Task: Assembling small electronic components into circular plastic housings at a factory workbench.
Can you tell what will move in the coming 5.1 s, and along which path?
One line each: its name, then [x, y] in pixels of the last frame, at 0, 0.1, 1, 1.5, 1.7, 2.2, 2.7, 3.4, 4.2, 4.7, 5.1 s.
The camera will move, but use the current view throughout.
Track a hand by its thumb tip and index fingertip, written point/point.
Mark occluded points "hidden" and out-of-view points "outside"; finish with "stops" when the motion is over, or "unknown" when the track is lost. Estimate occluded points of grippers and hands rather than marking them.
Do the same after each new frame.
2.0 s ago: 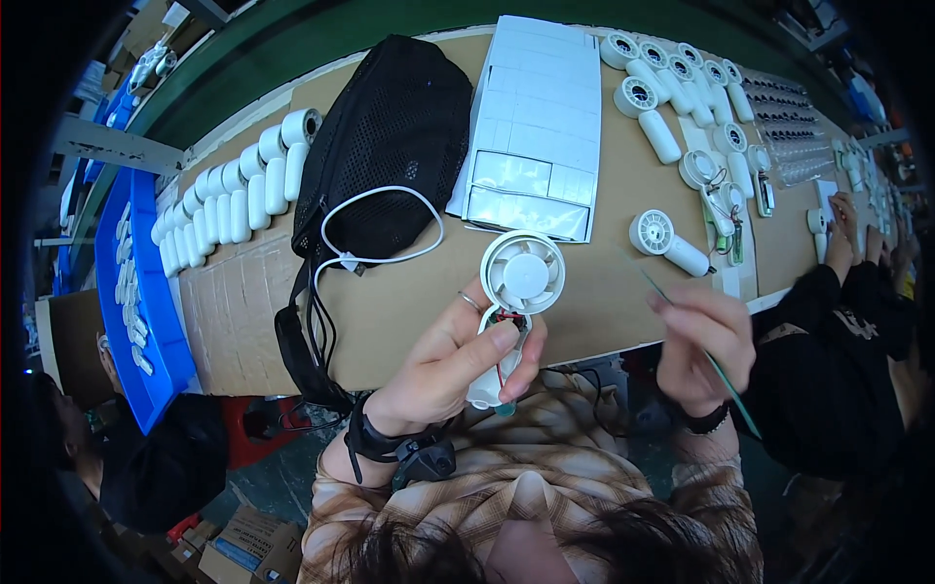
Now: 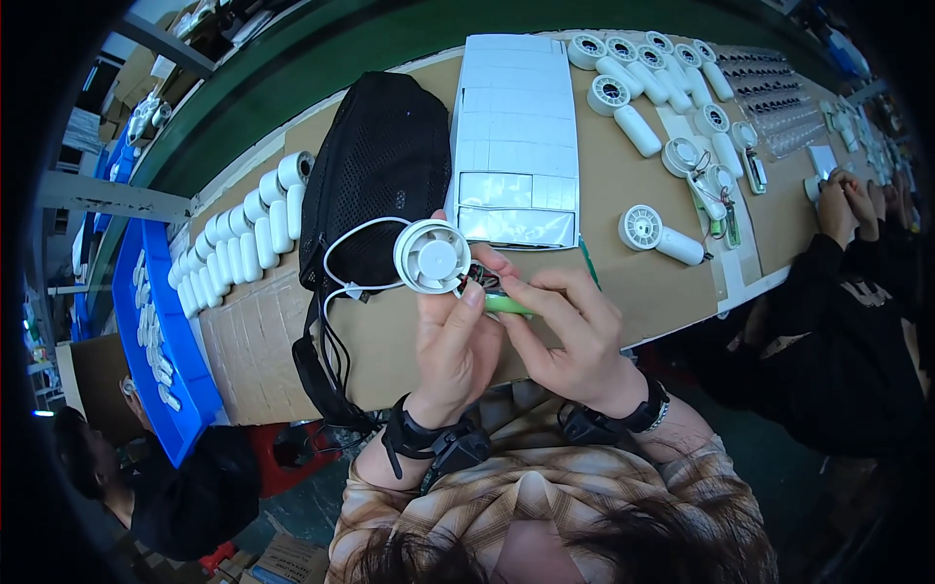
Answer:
white handheld fan with open handle and green battery: [465, 274] [464, 272] [463, 272] [464, 274] [462, 273] [464, 279] [464, 276] [467, 277] [474, 325] stops
thin green stick tool: [596, 285] [596, 285] [596, 285] [596, 285] [596, 285] [596, 285] [596, 285] [596, 285] [596, 285] [609, 293] [615, 295]
left hand: [479, 286]/[441, 213] [475, 285]/[435, 214] [463, 283]/[456, 225] [458, 282]/[459, 219] [460, 289]/[454, 220] [464, 292]/[458, 225] [491, 291]/[460, 224] [473, 289]/[470, 244] [462, 344]/[486, 260] [472, 349]/[456, 241] [476, 348]/[459, 249]
right hand: [516, 310]/[514, 283] [514, 309]/[511, 281] [510, 306]/[508, 291] [518, 321]/[509, 295] [523, 323]/[518, 291] [513, 324]/[511, 301] [512, 322]/[508, 294] [509, 338]/[518, 307] [600, 303]/[587, 290] [614, 304]/[608, 268] [628, 307]/[614, 278]

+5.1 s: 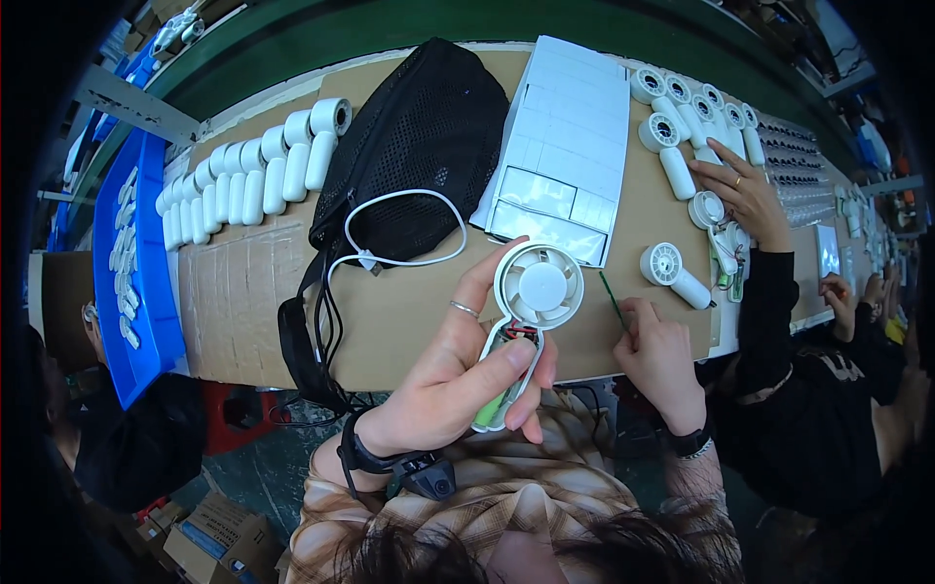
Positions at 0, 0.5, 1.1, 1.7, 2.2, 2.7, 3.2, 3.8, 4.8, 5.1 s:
white handheld fan with open handle and green battery: [524, 327] [538, 327] [548, 354] [555, 363] [557, 362] [556, 362] [559, 363] [558, 354] [561, 340] [557, 337]
thin green stick tool: [624, 321] [771, 342] [655, 429] [670, 435] [663, 444] [684, 427] [673, 435] [664, 411] [679, 422] [736, 383]
left hand: [525, 348]/[515, 241] [542, 348]/[540, 254] [558, 376]/[562, 280] [563, 390]/[565, 289] [567, 391]/[567, 291] [566, 393]/[566, 289] [567, 400]/[564, 290] [572, 383]/[565, 280] [568, 361]/[574, 273] [566, 359]/[574, 274]
right hand: [634, 335]/[628, 305] [723, 325]/[729, 315] [638, 439]/[640, 432] [631, 436]/[628, 418] [629, 412]/[607, 412] [644, 411]/[628, 391] [628, 394]/[602, 398] [620, 364]/[595, 372] [632, 389]/[618, 384] [717, 372]/[717, 365]

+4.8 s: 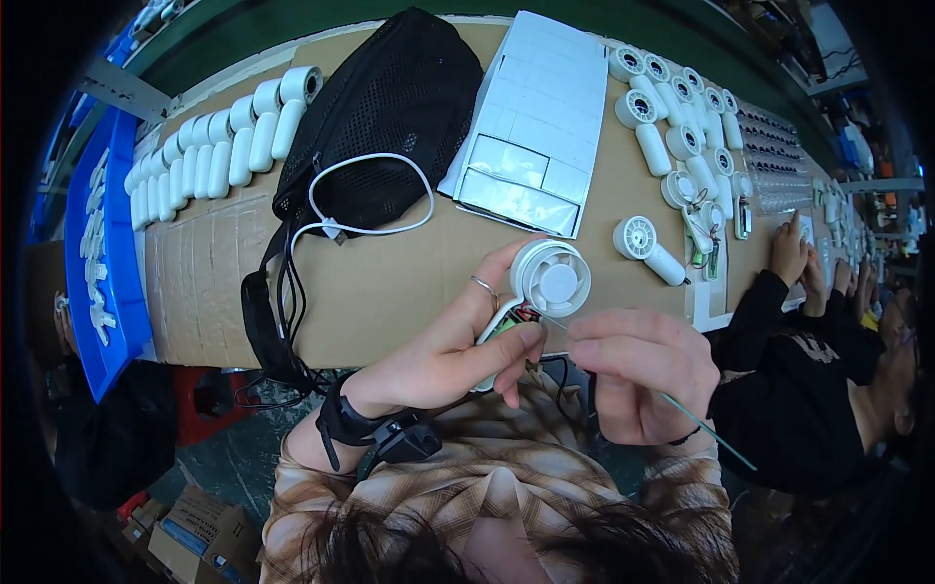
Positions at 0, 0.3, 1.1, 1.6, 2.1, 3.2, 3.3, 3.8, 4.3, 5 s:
white handheld fan with open handle and green battery: [527, 310] [524, 307] [472, 275] [486, 196] [484, 171] [497, 136] [497, 137] [493, 133] [536, 199] [538, 225]
thin green stick tool: [657, 388] [715, 348] [599, 297] stops
small white adhesive foam pad: hidden hidden hidden hidden hidden hidden hidden [540, 220] [552, 259] [535, 284]
left hand: [536, 331]/[540, 241] [533, 328]/[540, 242] [474, 286]/[486, 249] [494, 189]/[506, 170] [494, 161]/[497, 140] [507, 130]/[512, 113] [507, 131]/[511, 116] [502, 124]/[509, 114] [529, 180]/[550, 164] [542, 213]/[561, 184]
right hand: [605, 356]/[590, 349] [694, 339]/[694, 331] [622, 264]/[622, 223] [546, 190]/[574, 130] [540, 174]/[563, 118] [555, 189]/[556, 158] [550, 192]/[550, 166] [552, 215]/[546, 203] [579, 243]/[563, 215] [557, 272]/[554, 256]

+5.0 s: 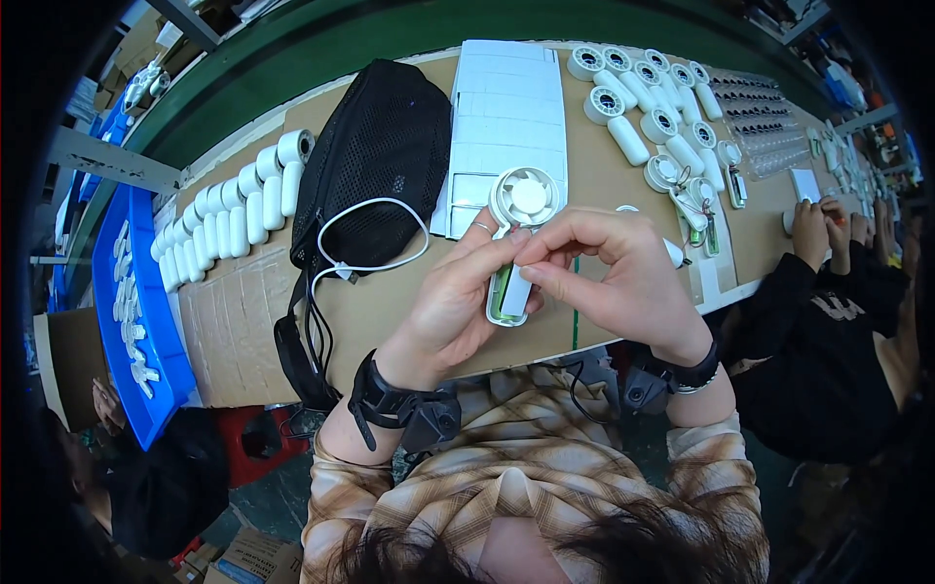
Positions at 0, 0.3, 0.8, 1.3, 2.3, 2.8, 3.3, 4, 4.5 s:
white handheld fan with open handle and green battery: [516, 238] [513, 238] [514, 251] [505, 256] [543, 257] [744, 208] [750, 197] stops
small white adhesive foam pad: [516, 292] [515, 290] [512, 302] [498, 313] hidden hidden hidden hidden hidden
left hand: [514, 228]/[533, 196] [509, 225]/[528, 192] [508, 238]/[528, 204] [489, 255]/[504, 221] [553, 264]/[551, 228] [396, 509]/[463, 476] outside outside [331, 551]/[358, 547]
right hand: [533, 278]/[529, 264] [530, 279]/[528, 257] [522, 304]/[520, 276] [518, 320]/[518, 279] [553, 299]/[545, 265] [745, 234]/[731, 229] [745, 206]/[740, 210] [687, 312]/[685, 290] [673, 218]/[690, 197]

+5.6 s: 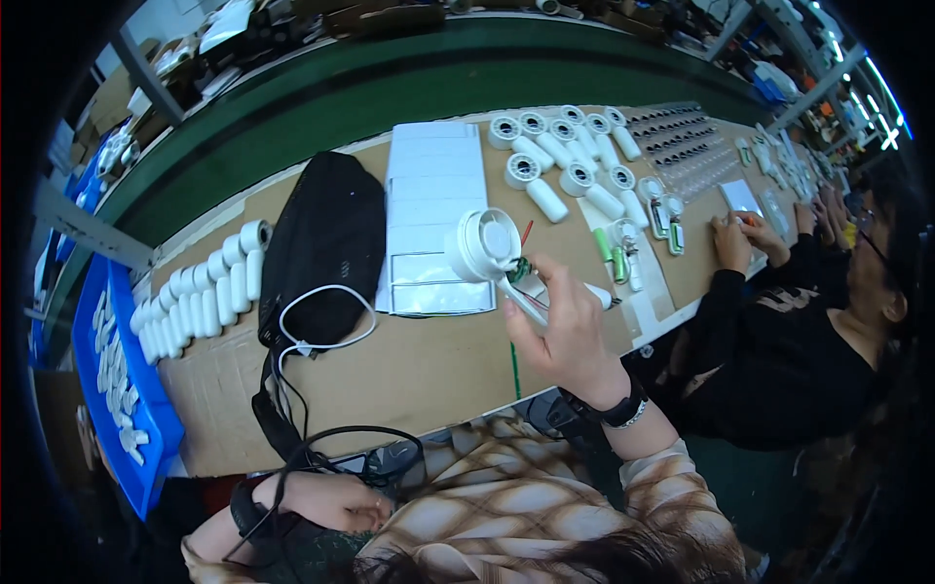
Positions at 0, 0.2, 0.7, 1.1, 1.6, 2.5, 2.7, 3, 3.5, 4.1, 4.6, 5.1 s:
thin green stick tool: [514, 358] [514, 358] [514, 358] [514, 358] [514, 358] [514, 358] [514, 358] [514, 358] [514, 358] [479, 345] [477, 339] [444, 334]
white handheld fan with open handle and green battery: [507, 273] [463, 292] [406, 318] [398, 320] [410, 344] [419, 353] [432, 366] [440, 368] [433, 377] [406, 362] [408, 361] [420, 363]
left hand: [364, 547]/[373, 537] [338, 564]/[345, 568] [392, 361]/[396, 317] [398, 318]/[405, 285] [409, 341]/[422, 302] [421, 355]/[408, 309] [434, 366]/[435, 332] [446, 374]/[452, 346] [432, 382]/[443, 354] [409, 372]/[399, 331] [410, 385]/[401, 358] [426, 388]/[418, 366]
right hand: [512, 300]/[530, 260] [484, 319]/[493, 274] [433, 353]/[442, 298] [434, 379]/[434, 335] [467, 342]/[442, 334] [444, 359]/[441, 352] [457, 371]/[454, 367] [465, 378]/[455, 370] [523, 346]/[501, 333] [515, 334]/[513, 331] [527, 328]/[524, 327] [459, 360]/[458, 348]

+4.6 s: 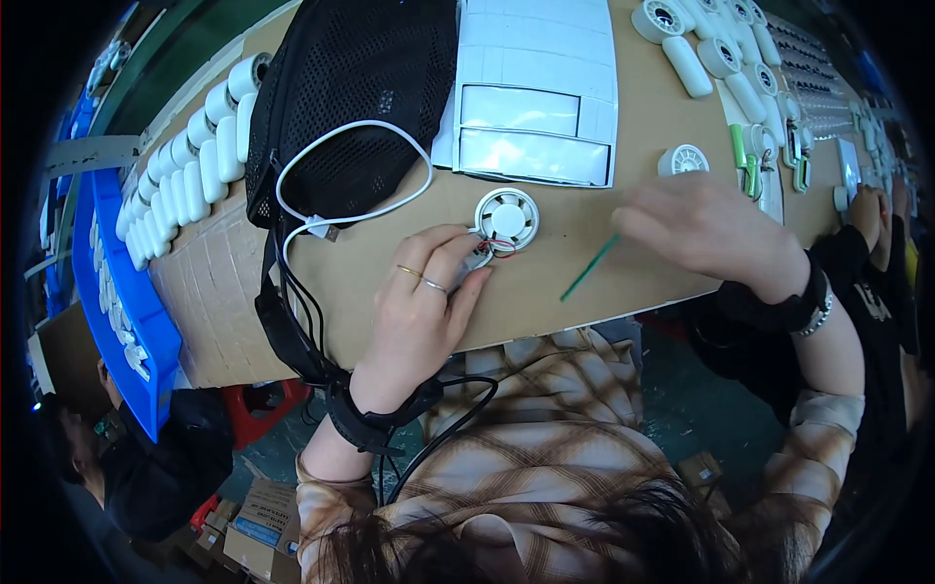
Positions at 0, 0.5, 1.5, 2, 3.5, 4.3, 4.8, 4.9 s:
thin green stick tool: [614, 241] [610, 244] [559, 328] [572, 324] hidden [724, 223] hidden hidden
white handheld fan with open handle and green battery: [485, 247] [505, 253] [511, 257] [516, 258] [519, 237] [501, 270] stops
left hand: [477, 276]/[472, 237] [500, 282]/[496, 253] [507, 283]/[501, 255] [511, 286]/[505, 257] [513, 268]/[503, 241] [469, 338]/[442, 252] [115, 176]/[164, 17] unknown
right hand: [654, 228]/[654, 227] [571, 262]/[579, 245] [550, 302]/[548, 308] [554, 308]/[551, 309] [552, 277]/[534, 255] [664, 205]/[632, 197] [664, 178]/[629, 148] [654, 160]/[619, 114]

